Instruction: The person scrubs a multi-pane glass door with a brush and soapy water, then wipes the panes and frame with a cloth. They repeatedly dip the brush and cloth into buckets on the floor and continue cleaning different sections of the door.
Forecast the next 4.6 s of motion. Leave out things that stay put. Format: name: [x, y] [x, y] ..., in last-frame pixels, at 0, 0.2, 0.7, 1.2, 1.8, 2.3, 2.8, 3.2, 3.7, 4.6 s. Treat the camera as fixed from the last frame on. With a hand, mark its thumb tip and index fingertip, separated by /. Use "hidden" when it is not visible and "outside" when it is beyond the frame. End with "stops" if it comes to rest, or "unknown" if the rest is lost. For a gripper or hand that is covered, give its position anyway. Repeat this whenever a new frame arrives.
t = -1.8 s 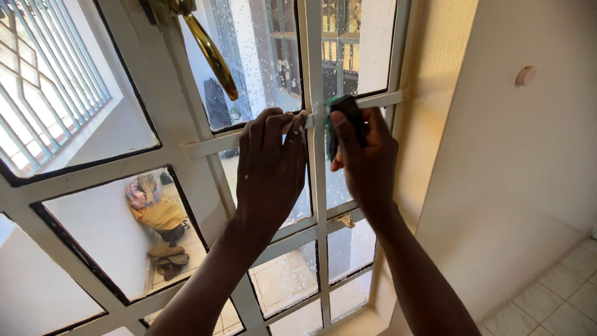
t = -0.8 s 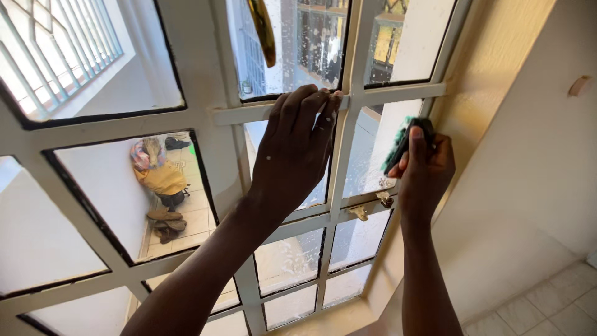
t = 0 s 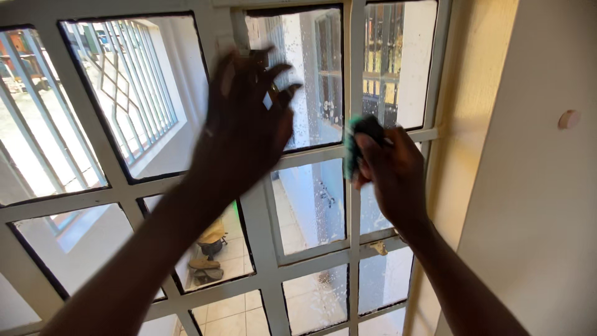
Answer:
green-bristled scrub brush: [362, 145] [305, 94] [313, 34] outside outside outside outside outside outside outside
left hand: [292, 117]/[293, 95] [253, 67]/[252, 45] [233, 55]/[244, 29] [234, 47]/[232, 34] [224, 43]/[215, 11] outside outside outside [327, 11]/outside outside
right hand: [364, 140]/[367, 149] [308, 69]/[313, 83] [302, 22]/[311, 34] outside outside unknown

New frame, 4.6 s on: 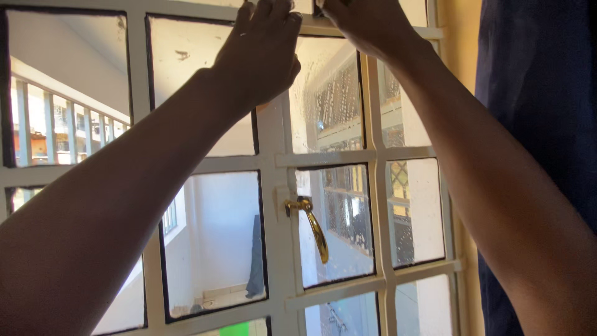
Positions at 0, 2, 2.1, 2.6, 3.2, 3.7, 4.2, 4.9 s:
green-bristled scrub brush: [319, 9] [368, 30] [366, 28] [347, 49] [366, 47] [416, 120] [428, 135] [417, 167]
left hand: [291, 54]/[291, 17] [288, 69]/[288, 41] [286, 66]/[285, 45] [286, 85]/[289, 56] [320, 124]/[318, 88] [353, 149]/[354, 112] [361, 154]/[363, 122] [365, 162]/[374, 129]
right hand: outside/[331, 12] [376, 0]/[379, 12] [366, 4]/[369, 16] [339, 20]/[353, 35] [359, 53]/[374, 46] [403, 113]/[420, 123] [408, 126]/[424, 143] [404, 156]/[414, 169]

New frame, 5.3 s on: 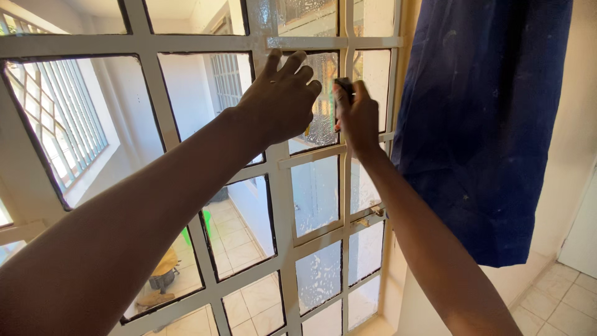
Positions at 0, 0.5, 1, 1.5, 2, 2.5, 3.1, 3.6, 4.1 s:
green-bristled scrub brush: [342, 97] [337, 159] [328, 166] [311, 202] [310, 266] [297, 267] [339, 286] outside outside
left hand: [304, 109]/[312, 84] [307, 181]/[310, 157] [284, 224]/[289, 203] [294, 239]/[291, 214] [304, 309]/[289, 281] [305, 300]/[287, 271] outside/[304, 322] outside outside
right hand: [331, 88]/[337, 101] [331, 149]/[333, 153] [326, 158]/[324, 162] [307, 196]/[311, 204] [311, 269]/[314, 273] [300, 274]/[305, 272] [337, 287]/[342, 294] outside outside

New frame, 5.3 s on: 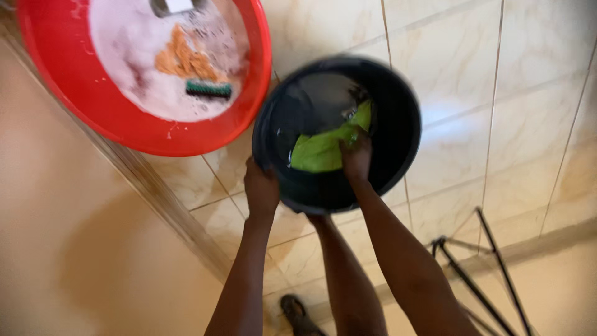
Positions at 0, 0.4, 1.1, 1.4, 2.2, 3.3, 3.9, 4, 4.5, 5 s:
green cloth: [328, 146] [349, 130] [352, 136] [362, 147] [374, 142] [366, 153] [369, 149] [368, 155] [343, 225] hidden
black plastic basin: [337, 135] [365, 111] stops
left hand: [270, 167]/[257, 157] [294, 103]/[284, 97] [350, 132]/[347, 131] [362, 136]/[366, 133] [379, 144]/[369, 133] [376, 129]/[369, 120] [372, 141]/[374, 134] [372, 148]/[373, 140] [347, 283]/[335, 236] unknown
right hand: [336, 145]/[355, 130] [336, 139]/[344, 121] [355, 143]/[362, 137] [380, 150]/[382, 144] [382, 130]/[374, 116] [384, 129]/[378, 144] [390, 132]/[381, 150] [393, 132]/[381, 152] [420, 165]/[409, 145] unknown

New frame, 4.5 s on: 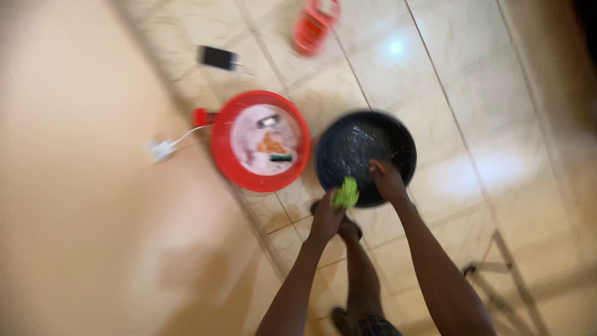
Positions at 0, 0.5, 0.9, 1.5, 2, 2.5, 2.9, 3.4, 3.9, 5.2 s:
green cloth: [346, 193] outside outside outside outside [1, 319] outside outside outside outside
left hand: [346, 208]/[340, 190] outside outside outside outside outside outside outside outside outside
right hand: [369, 165]/[369, 161] [256, 317]/[253, 306] outside outside outside [20, 321]/outside outside outside outside outside

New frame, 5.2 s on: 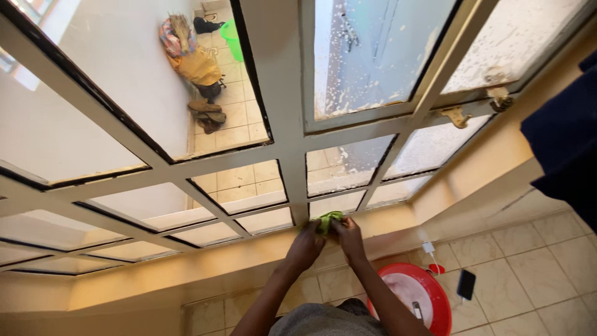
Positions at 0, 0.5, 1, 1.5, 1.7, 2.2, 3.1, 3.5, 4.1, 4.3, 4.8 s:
green cloth: [328, 221] [311, 222] [311, 238] [351, 222] [329, 222] [314, 226] outside outside outside outside outside
left hand: [327, 238]/[320, 219] [307, 241]/[300, 223] [309, 248]/[302, 227] [314, 250]/[313, 237] [310, 252]/[310, 238] [274, 270]/[278, 254] outside outside outside outside outside
right hand: [334, 218]/[333, 216] [312, 224]/[319, 217] [321, 225]/[322, 221] [346, 217]/[356, 214] [344, 219]/[350, 216] [296, 238]/[317, 225] outside outside outside outside outside

